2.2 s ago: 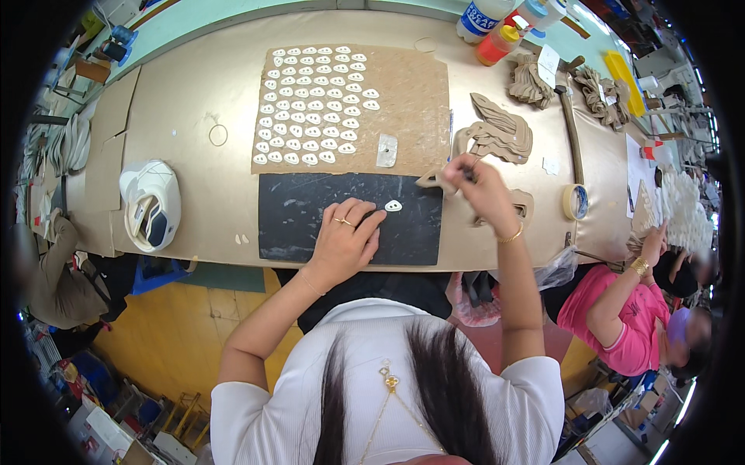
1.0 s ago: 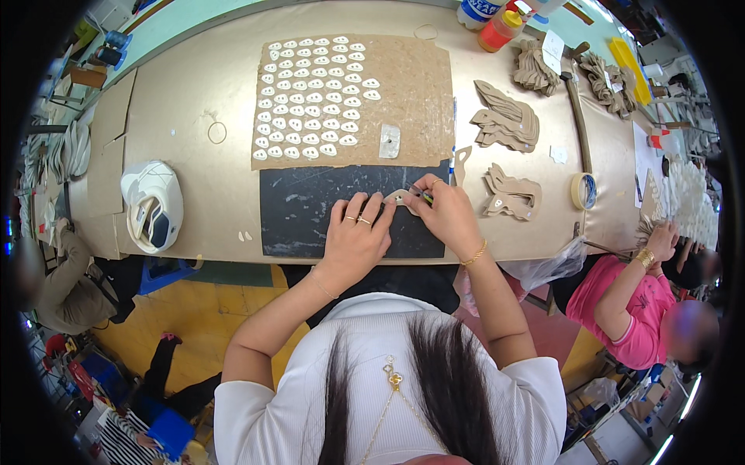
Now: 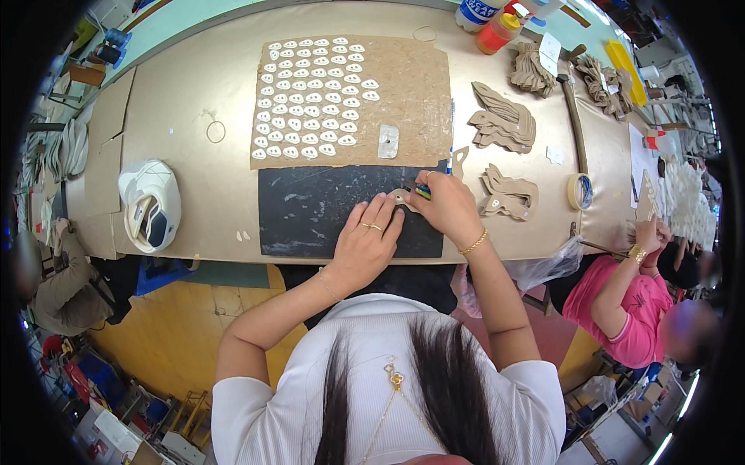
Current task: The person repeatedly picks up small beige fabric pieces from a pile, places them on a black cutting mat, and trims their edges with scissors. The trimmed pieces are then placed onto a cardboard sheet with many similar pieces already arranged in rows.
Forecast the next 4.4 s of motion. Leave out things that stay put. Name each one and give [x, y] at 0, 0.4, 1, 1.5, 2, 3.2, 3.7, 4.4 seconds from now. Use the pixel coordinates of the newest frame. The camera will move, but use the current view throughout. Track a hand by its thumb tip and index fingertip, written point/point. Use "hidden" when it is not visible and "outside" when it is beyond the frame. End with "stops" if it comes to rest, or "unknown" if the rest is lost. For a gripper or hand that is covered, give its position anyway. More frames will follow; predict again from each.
small thread snips: [420, 192] [416, 188] [485, 187] [444, 184] [460, 247] [555, 211] [396, 88] [377, 94]
beige fabric cutout: [419, 205] [421, 200] [441, 194] [432, 197] [426, 234] [500, 209] stops
white two-hole eyelet tab: [399, 198] [399, 200] hidden hidden hidden [487, 211] stops
left hand: [391, 236]/[398, 210] [392, 233]/[400, 216] [392, 225]/[405, 199] [390, 222]/[399, 197] [395, 237]/[403, 218] [382, 225]/[399, 204] [382, 213]/[380, 178] [389, 216]/[387, 180]
right hand: [406, 197]/[422, 188] [399, 194]/[414, 181] [467, 183]/[471, 183] [437, 190]/[443, 178] [445, 254]/[438, 247] [539, 202]/[545, 203] [409, 90]/[402, 86] [386, 94]/[385, 92]

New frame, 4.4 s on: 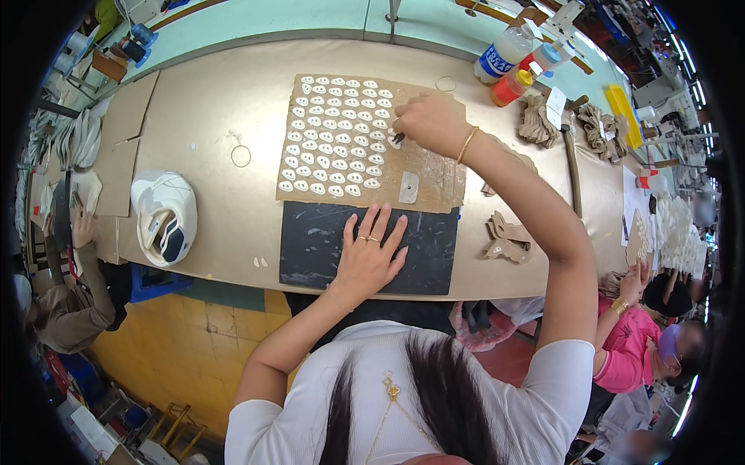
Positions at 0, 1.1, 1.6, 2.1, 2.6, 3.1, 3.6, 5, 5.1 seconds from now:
small thread snips: [399, 136] [443, 191] [414, 236] [434, 193] [499, 166] [451, 235] [423, 248] stops
beige fabric cutout: hidden hidden hidden [509, 171] [496, 168] [440, 236] [422, 255] stops
white two-hole eyelet tab: [395, 143] [429, 203] [407, 247] [400, 243] stops
left hand: [401, 252]/[403, 218] [400, 242]/[400, 213] [389, 267]/[405, 253] [391, 264]/[400, 248] [391, 262]/[402, 246] [372, 263]/[380, 248] [375, 269]/[391, 250] [384, 274]/[394, 251] [386, 277]/[396, 252]
right hand: [407, 136]/[406, 134] [449, 201]/[441, 189] [416, 246]/[419, 245] [439, 200]/[437, 185] [490, 168]/[499, 165] [432, 232]/[438, 236] [409, 245]/[419, 249] stops

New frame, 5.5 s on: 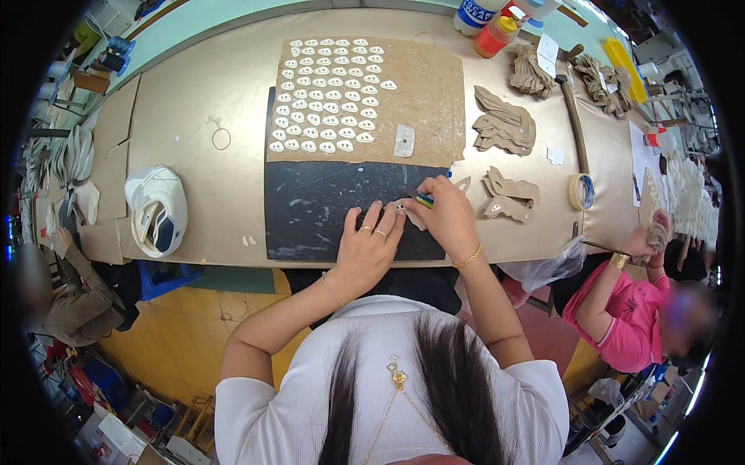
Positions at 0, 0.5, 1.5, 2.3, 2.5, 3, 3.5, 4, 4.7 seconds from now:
small thread snips: [421, 199] [422, 197] [437, 211] [454, 242] [472, 226] [454, 241] [446, 261] [450, 271] [523, 229]
beige fabric cutout: [420, 217] [420, 217] [428, 219] [429, 227] [431, 229] [427, 229] [422, 237] [426, 249] [507, 214]
left hand: [391, 239]/[398, 213] [392, 238]/[402, 220] [398, 244]/[409, 217] [391, 238]/[407, 215] [392, 237]/[408, 213] [392, 238]/[407, 214] [393, 245]/[404, 227] [393, 264]/[413, 246] [386, 240]/[401, 221]
right hand: [406, 202]/[423, 195] [407, 202]/[422, 196] [433, 221]/[440, 206] [458, 244]/[446, 230] [456, 235]/[457, 221] [453, 242]/[440, 231] [447, 260]/[435, 252] [449, 272]/[436, 261] [508, 228]/[512, 218]

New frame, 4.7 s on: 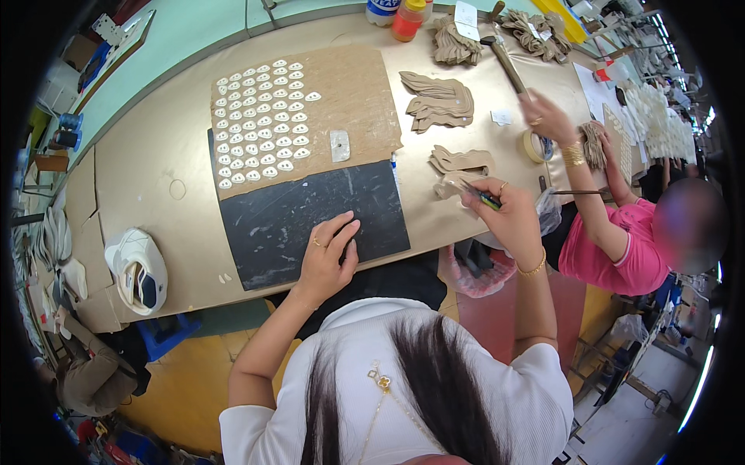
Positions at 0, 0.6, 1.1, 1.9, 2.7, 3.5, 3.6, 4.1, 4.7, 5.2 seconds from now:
small thread snips: [482, 196] [517, 175] [442, 97] [322, 94] hidden [355, 181] [353, 178] [347, 164] [446, 87] [428, 139]
beige fabric cutout: [460, 186] [470, 133] stops
beige fabric cutout: hidden hidden hidden hidden hidden hidden hidden [444, 79] [438, 90] [412, 125]
white two-hole eyelet tab: [312, 96] [312, 96] [312, 96] [312, 96] [311, 112] [352, 190] [353, 192] stops
left hand: [351, 244]/[357, 221] [349, 243]/[354, 220] [310, 216]/[305, 189] [313, 222]/[292, 191] [367, 229]/[356, 194] [351, 228]/[344, 204] [353, 233]/[357, 213] [353, 229]/[357, 204] [347, 224]/[353, 197] [340, 226]/[340, 210]
right hand: [466, 200]/[468, 189] [503, 164]/[508, 163] [432, 103]/[437, 93] [337, 90]/[328, 87] [314, 102]/[318, 102] [363, 176]/[364, 174] [363, 193]/[366, 190] [359, 164]/[349, 157] [439, 96]/[442, 86] [402, 146]/[406, 147]

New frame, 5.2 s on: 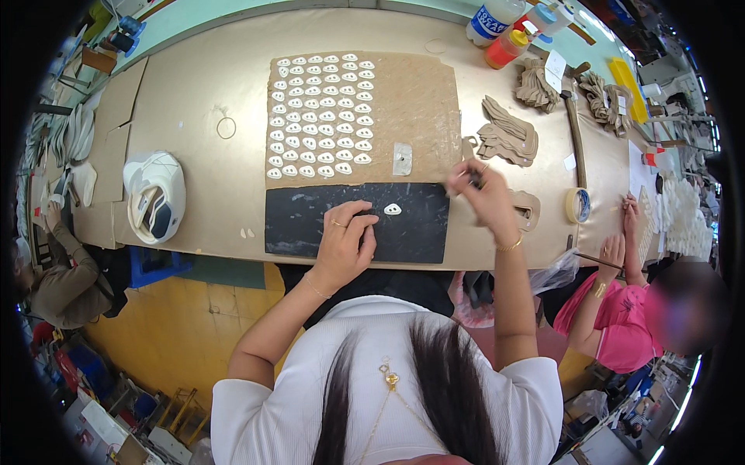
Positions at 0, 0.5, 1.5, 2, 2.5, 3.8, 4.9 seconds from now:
small thread snips: [474, 179] [419, 208] [418, 206] [416, 205] [414, 196] [447, 220] [537, 216]
beige fabric cutout: [466, 166] [415, 215] [415, 214] [415, 212] [412, 210] [429, 222] [497, 200]
left hand: [369, 232]/[374, 219] [370, 239]/[380, 219] [377, 241]/[384, 214] [378, 242]/[387, 215] [384, 240]/[394, 219] [421, 239]/[421, 208] [398, 236]/[401, 204]
right hand: [448, 178]/[451, 178] [399, 209]/[410, 210] [402, 211]/[411, 207] [404, 208]/[413, 203] [400, 203]/[415, 193] [434, 230]/[434, 220] [514, 213]/[514, 207]

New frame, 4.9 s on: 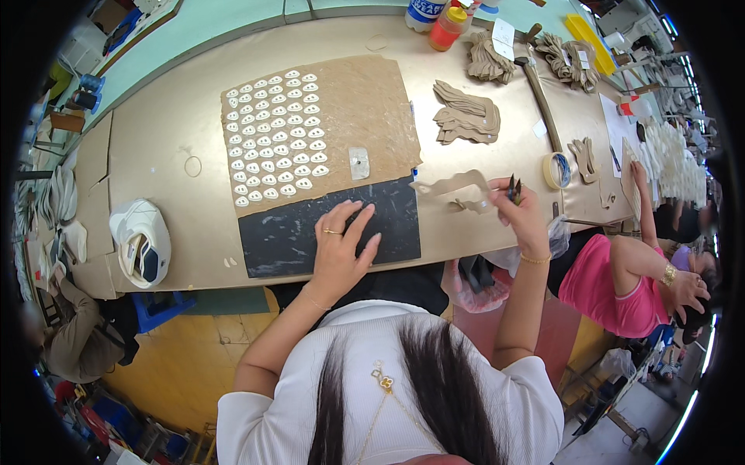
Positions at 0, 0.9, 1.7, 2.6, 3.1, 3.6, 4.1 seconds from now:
small thread snips: [513, 192] [333, 163] [343, 153] [367, 203] [463, 109] [461, 127] [394, 204]
beige fabric cutout: [463, 186] [481, 195] stops
beige fabric cutout: hidden hidden hidden [466, 114] [457, 113] [455, 123] [381, 220]
white two-hole eyelet tab: [320, 171] [320, 171] [328, 172] [364, 215] stops
left hand: [374, 239]/[370, 208] [359, 227]/[355, 199] [363, 226]/[355, 197] [353, 238]/[364, 218] [352, 239]/[362, 218] [354, 239]/[362, 218] [348, 239]/[351, 226]
right hand: [489, 193]/[488, 187] [353, 161]/[345, 156] [348, 162]/[343, 152] [376, 206]/[372, 203] [457, 115]/[465, 108] [446, 136]/[454, 130] [375, 207]/[385, 211]

